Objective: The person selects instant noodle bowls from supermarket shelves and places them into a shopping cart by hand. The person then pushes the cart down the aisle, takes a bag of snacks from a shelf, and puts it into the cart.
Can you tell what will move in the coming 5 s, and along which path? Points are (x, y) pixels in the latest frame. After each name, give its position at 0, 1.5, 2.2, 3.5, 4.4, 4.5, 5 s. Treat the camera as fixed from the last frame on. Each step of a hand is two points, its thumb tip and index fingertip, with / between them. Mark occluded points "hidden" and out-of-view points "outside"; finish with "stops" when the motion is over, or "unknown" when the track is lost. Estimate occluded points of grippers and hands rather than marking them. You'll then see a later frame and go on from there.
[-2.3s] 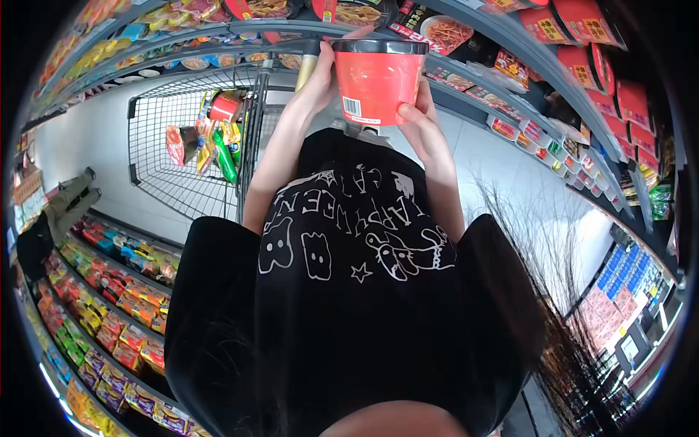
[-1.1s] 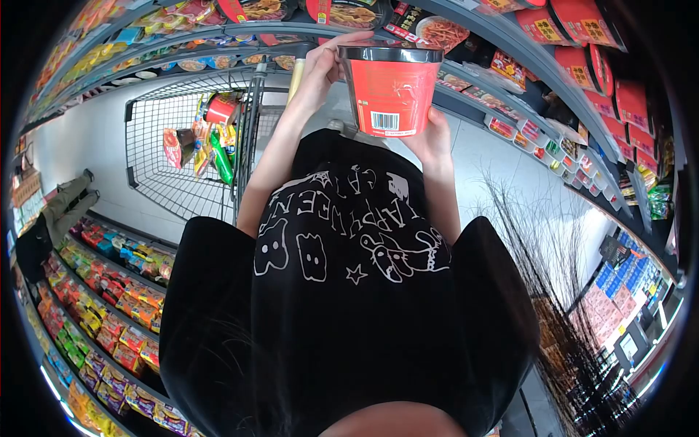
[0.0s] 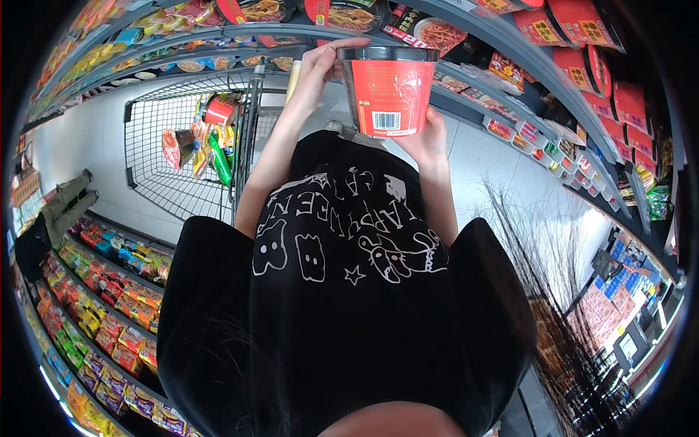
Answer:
red noodle cup with black rim: (388, 91) (388, 87) (387, 86) (439, 104) (405, 88) (392, 73) (278, 88)
left hand: (330, 47)/(363, 43) (330, 44)/(361, 42) (331, 42)/(360, 42) (357, 56)/(367, 48) (353, 55)/(363, 45) (337, 48)/(354, 43) (220, 102)/(254, 79)

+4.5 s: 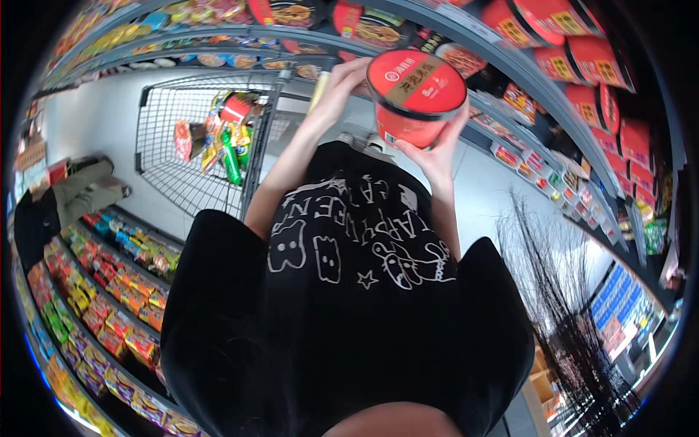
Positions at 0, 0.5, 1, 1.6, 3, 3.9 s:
red noodle cup with black rim: (415, 98) (317, 96) (214, 149) (199, 143) (224, 176) (224, 176)
red noodle cup with black rim: hidden hidden hidden (644, 151) (644, 153) (394, 111)
left hand: (365, 66)/(380, 63) (245, 103)/(280, 85) (195, 156)/(209, 143) (215, 131)/(220, 127) (353, 81)/(356, 56) (379, 49)/(397, 51)
right hand: (404, 145)/(450, 90) (334, 144)/(373, 66) (324, 162)/(300, 131) (325, 162)/(302, 133) (635, 134)/(647, 177) (421, 124)/(394, 108)

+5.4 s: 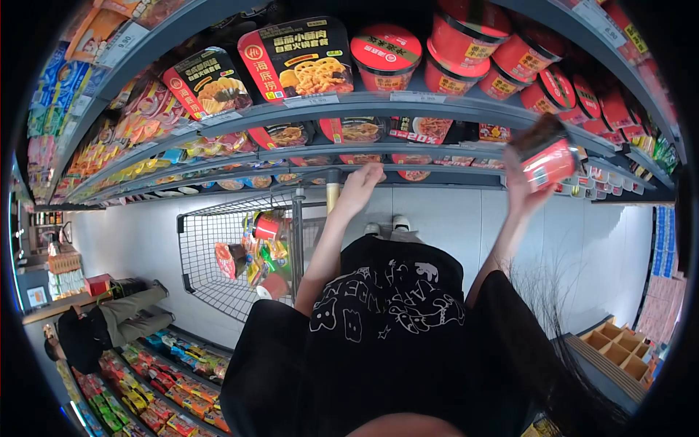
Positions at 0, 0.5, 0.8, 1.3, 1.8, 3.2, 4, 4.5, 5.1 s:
red noodle cup with black rim: (544, 153) (621, 122) (613, 105) (598, 96) (594, 91) hidden hidden hidden hidden
small dark red and white noodle bowl: hidden hidden hidden hidden hidden (130, 106) (176, 172) (244, 203) (270, 197)
wire shopping cart: (240, 253) (240, 253) (240, 253) (240, 253) (244, 266) (192, 253) (191, 246) stops
left hand: (380, 169)/(380, 166) (379, 169)/(378, 162) (379, 170)/(379, 162) (382, 176)/(378, 169) (381, 182)/(377, 171) (264, 203)/(267, 189) (236, 189)/(240, 178) (235, 184)/(242, 175) (261, 211)/(256, 179)
right hand: (558, 185)/(539, 148) (605, 108)/(627, 135) (598, 94)/(628, 116) (590, 87)/(609, 99) (583, 106)/(602, 118) (163, 131)/(158, 108) (184, 175)/(190, 140) (249, 209)/(264, 177) (309, 197)/(319, 183)

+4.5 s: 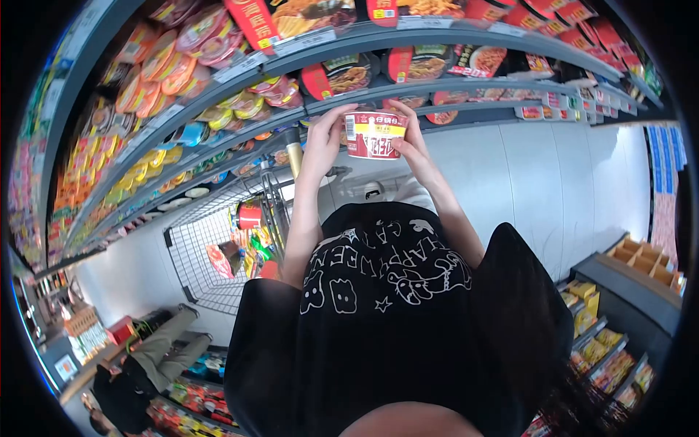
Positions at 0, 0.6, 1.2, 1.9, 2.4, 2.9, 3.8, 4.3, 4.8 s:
small dark red and white noodle bowl: (375, 135) (389, 130) (386, 126) (377, 124) (376, 124) (374, 125) (370, 125) (373, 129) (392, 141)
left hand: (340, 121)/(353, 106) (383, 148)/(371, 109) (380, 142)/(370, 105) (373, 140)/(362, 104) (371, 140)/(363, 105) (368, 140)/(361, 105) (363, 142)/(356, 103) (369, 144)/(361, 106) (379, 155)/(377, 111)
right hand: (392, 139)/(395, 101) (436, 124)/(423, 114) (439, 206)/(436, 209) (448, 217)/(440, 220) (449, 225)/(439, 227) (449, 230)/(438, 232) (462, 248)/(456, 247) (433, 160)/(431, 151) (397, 159)/(415, 114)

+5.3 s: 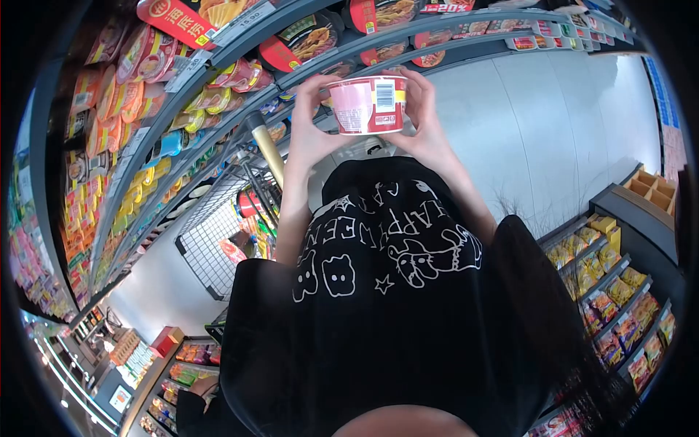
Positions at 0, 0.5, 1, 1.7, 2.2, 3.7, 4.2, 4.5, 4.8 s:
small dark red and white noodle bowl: (367, 105) (364, 103) (356, 101) (345, 98) (312, 84) (210, 113) (195, 129) (204, 126) (214, 126)
left hand: (364, 128)/(333, 78) (356, 122)/(332, 79) (353, 120)/(326, 78) (344, 120)/(315, 79) (318, 106)/(280, 77) (227, 116)/(208, 115) (201, 132)/(192, 126) (208, 127)/(198, 131) (212, 134)/(199, 142)
right hand: (380, 134)/(402, 73) (387, 125)/(401, 73) (377, 124)/(394, 73) (369, 124)/(381, 72) (460, 170)/(463, 170) (462, 167)/(456, 161) (498, 174)/(498, 173) (443, 79)/(439, 71) (392, 151)/(394, 151)

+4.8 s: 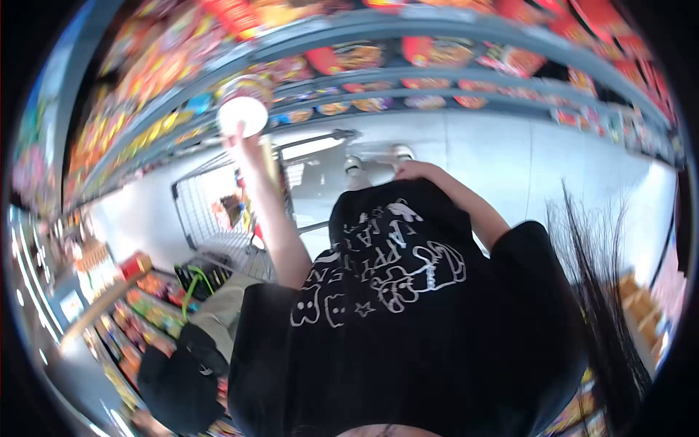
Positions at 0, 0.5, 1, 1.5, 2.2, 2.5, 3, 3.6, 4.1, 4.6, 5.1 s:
small dark red and white noodle bowl: (244, 108) (234, 135) (247, 211) (238, 208) stops
small orange noodle bowl: (151, 53) (151, 53) (151, 53) (151, 53) (151, 53) (152, 54) (159, 47) (212, 172) (257, 180) (263, 182) (264, 181)
left hand: (238, 121)/(225, 120) (222, 162)/(203, 162) (245, 213)/(229, 224) (246, 200)/(239, 196) (225, 189)/(210, 181) (216, 183)/(197, 179) (225, 179)/(220, 168) (233, 196)/(191, 169) (262, 196)/(238, 160) (271, 192)/(240, 161) (274, 194)/(244, 161)
right hand: (396, 182)/(398, 182) (252, 113)/(242, 104) (233, 186)/(233, 178) (221, 190)/(220, 181) (172, 151)/(168, 143) (151, 68)/(153, 32) (159, 62)/(131, 31) (198, 188)/(193, 150) (256, 175)/(257, 163) (261, 185)/(263, 164) (260, 190)/(262, 168)

